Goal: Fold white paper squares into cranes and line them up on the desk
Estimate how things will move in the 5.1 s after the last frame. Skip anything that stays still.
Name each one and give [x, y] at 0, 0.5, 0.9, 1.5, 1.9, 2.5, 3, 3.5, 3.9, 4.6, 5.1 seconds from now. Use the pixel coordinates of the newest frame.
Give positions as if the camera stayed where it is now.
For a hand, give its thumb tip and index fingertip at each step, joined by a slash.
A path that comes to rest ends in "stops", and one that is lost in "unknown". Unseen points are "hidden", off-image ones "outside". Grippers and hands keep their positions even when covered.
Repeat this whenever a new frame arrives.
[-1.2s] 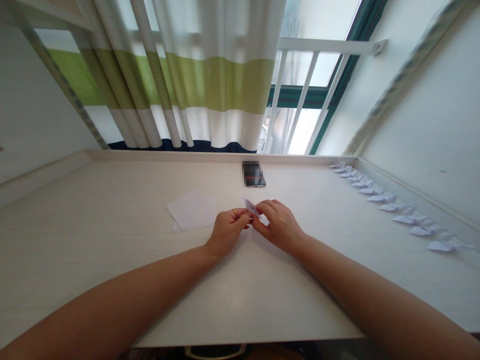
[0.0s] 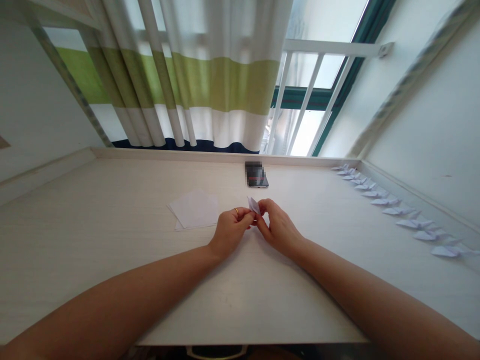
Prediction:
partly folded white paper crane: [254, 207] [251, 204] [252, 207] [255, 209] [254, 208] [257, 209] [256, 214] [257, 214] [256, 214] [256, 215] [259, 218]
left hand: [255, 214]/[259, 217] [254, 211]/[258, 214] [256, 212]/[258, 216] [255, 209]/[255, 214] [254, 211]/[253, 211] [256, 213]/[253, 211] [256, 212]/[251, 208] [258, 211]/[252, 210] [257, 212]/[254, 211] [256, 211]/[244, 205] [256, 211]/[256, 206]
right hand: [259, 215]/[257, 212] [259, 213]/[257, 212] [263, 212]/[261, 216] [259, 211]/[259, 209] [257, 213]/[258, 213] [256, 215]/[257, 214] [257, 213]/[259, 213] [260, 210]/[260, 213] [257, 211]/[259, 214] [258, 211]/[258, 215] [261, 209]/[266, 205]

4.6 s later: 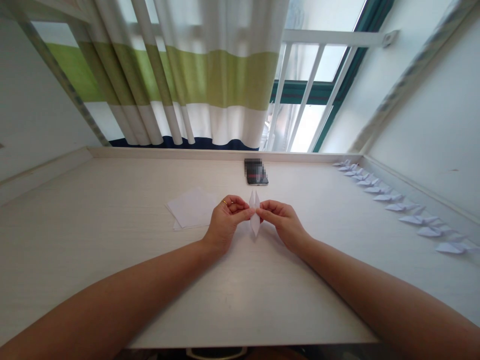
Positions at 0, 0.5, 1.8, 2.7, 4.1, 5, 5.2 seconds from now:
partly folded white paper crane: [255, 214] [258, 217] [260, 217] [256, 216] [254, 224] [257, 227] [255, 223]
left hand: [255, 209]/[243, 204] [255, 209]/[256, 204] [258, 213]/[252, 209] [256, 210]/[251, 210] [255, 208]/[251, 215] [259, 211]/[253, 218] [255, 206]/[249, 215]
right hand: [257, 209]/[258, 214] [260, 208]/[265, 203] [260, 211]/[263, 213] [260, 212]/[263, 214] [251, 217]/[259, 223] [252, 218]/[261, 224] [250, 217]/[258, 222]

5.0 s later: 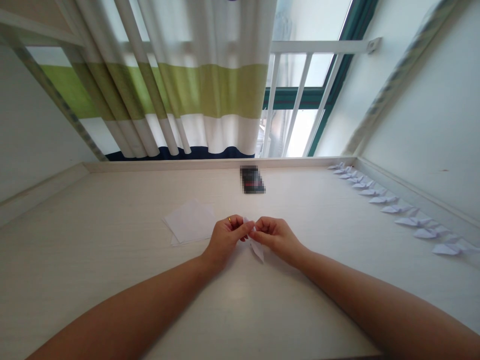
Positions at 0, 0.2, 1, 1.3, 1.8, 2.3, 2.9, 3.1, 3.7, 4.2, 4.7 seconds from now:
partly folded white paper crane: [253, 240] [252, 236] [250, 216] [246, 215] [249, 225] [253, 228] [255, 223] [256, 225] [253, 217] stops
left hand: [255, 223]/[249, 230] [250, 218]/[245, 228] [249, 215]/[252, 222] [250, 217]/[253, 225] [247, 216]/[239, 213] [249, 220]/[248, 217] [253, 226]/[250, 221] [254, 229]/[251, 222] [253, 225]/[249, 225] [251, 224]/[247, 222] [253, 225]/[243, 215]
right hand: [248, 231]/[258, 236] [247, 230]/[254, 234] [260, 222]/[259, 228] [256, 225]/[251, 219] [259, 228]/[245, 222] [259, 225]/[251, 225] [259, 224]/[253, 223] [260, 225]/[255, 224] [260, 223]/[259, 227] [254, 224]/[260, 226] [253, 225]/[263, 224]

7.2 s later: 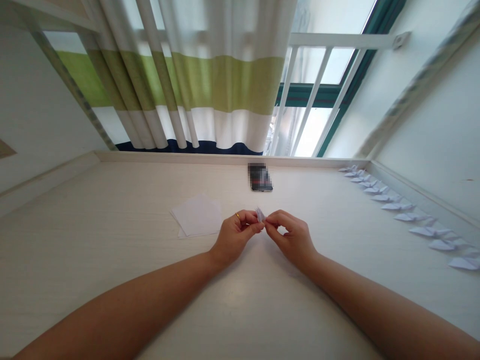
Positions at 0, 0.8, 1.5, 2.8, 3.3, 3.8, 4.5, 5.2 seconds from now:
left hand: [265, 226]/[260, 225] [261, 221]/[260, 219] [258, 218]/[249, 213] [261, 223]/[254, 214] [262, 224]/[258, 217] [259, 225]/[258, 223] [263, 224]/[256, 221] [263, 226]/[252, 222]
right hand: [267, 222]/[266, 229] [262, 224]/[264, 226] [262, 221]/[264, 220] [266, 220]/[268, 211] [265, 222]/[267, 219] [268, 226]/[266, 226] [264, 225]/[264, 225] [263, 226]/[268, 225]

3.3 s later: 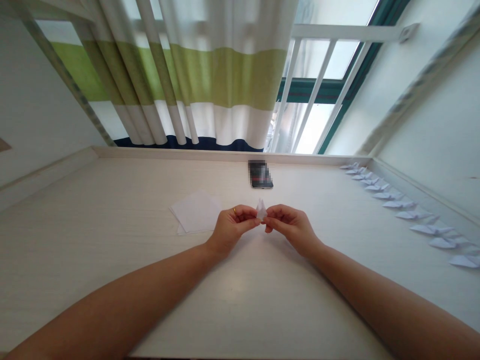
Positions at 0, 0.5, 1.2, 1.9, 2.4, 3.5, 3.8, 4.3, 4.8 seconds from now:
partly folded white paper crane: [261, 211] [263, 215] [262, 214] [263, 218] [262, 219] [258, 231] stops
left hand: [262, 221]/[258, 214] [260, 222]/[259, 220] [263, 221]/[257, 218] [264, 223]/[252, 219] [262, 223]/[249, 217] [261, 215]/[256, 219] [260, 213]/[254, 220] [258, 211]/[256, 215] [264, 222]/[262, 224]
right hand: [265, 219]/[267, 216] [268, 222]/[266, 223] [265, 222]/[264, 222] [263, 222]/[268, 222] [262, 223]/[269, 225] [257, 230]/[263, 230] stops

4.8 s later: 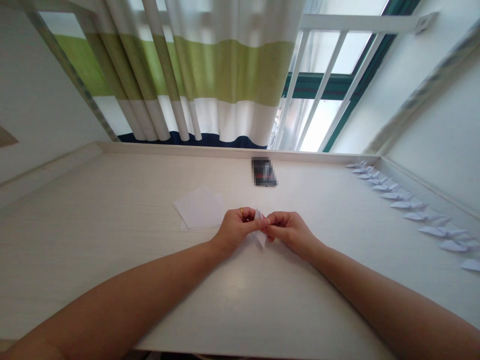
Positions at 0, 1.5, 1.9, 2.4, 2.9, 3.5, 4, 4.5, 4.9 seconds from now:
partly folded white paper crane: [260, 231] [260, 235] [259, 238] [258, 235] [263, 223] [263, 223] [268, 207] [259, 208] [263, 210]
left hand: [269, 220]/[266, 223] [267, 218]/[262, 217] [267, 219]/[256, 223] [254, 201]/[257, 216] [267, 218]/[261, 219] [266, 214]/[262, 217] [268, 218]/[268, 214] [265, 215]/[265, 213] [264, 215]/[258, 203]
right hand: [262, 227]/[265, 231] [261, 232]/[264, 233] [260, 235]/[265, 238] [258, 235]/[263, 237] [265, 221]/[268, 224] [264, 221]/[269, 226] [269, 216]/[271, 218] [270, 218]/[266, 219] [267, 217]/[270, 211]

